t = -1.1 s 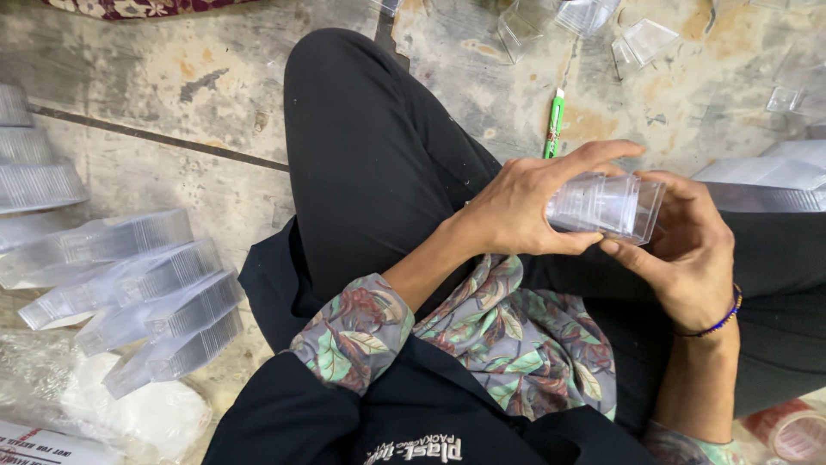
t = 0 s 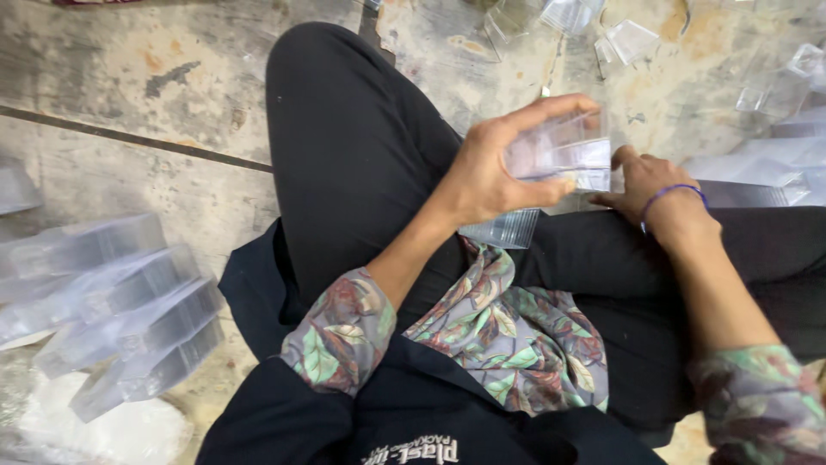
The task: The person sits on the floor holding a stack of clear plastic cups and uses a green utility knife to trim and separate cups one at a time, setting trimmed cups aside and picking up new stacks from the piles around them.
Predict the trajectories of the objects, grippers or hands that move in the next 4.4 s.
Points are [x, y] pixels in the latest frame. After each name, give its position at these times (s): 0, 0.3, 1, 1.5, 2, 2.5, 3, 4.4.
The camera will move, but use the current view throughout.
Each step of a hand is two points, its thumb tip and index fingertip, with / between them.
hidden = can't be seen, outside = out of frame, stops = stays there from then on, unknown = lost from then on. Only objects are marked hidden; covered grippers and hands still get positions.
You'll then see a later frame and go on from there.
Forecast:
stack of clear plastic cups: [559, 152] [557, 156] [587, 179] [588, 185] [592, 214] [593, 204] [588, 199] [599, 192]
left hand: [562, 188]/[586, 107] [560, 189]/[584, 109] [572, 212]/[604, 133] [567, 215]/[614, 143] [568, 236]/[627, 178] [570, 224]/[630, 163] [597, 238]/[642, 143] [598, 237]/[630, 140]
right hand: [580, 183]/[603, 149] [657, 115]/[657, 109] [647, 191]/[623, 133] [632, 196]/[614, 142] [657, 175]/[620, 179] [674, 170]/[611, 162] [583, 208]/[591, 152] [601, 201]/[622, 144]

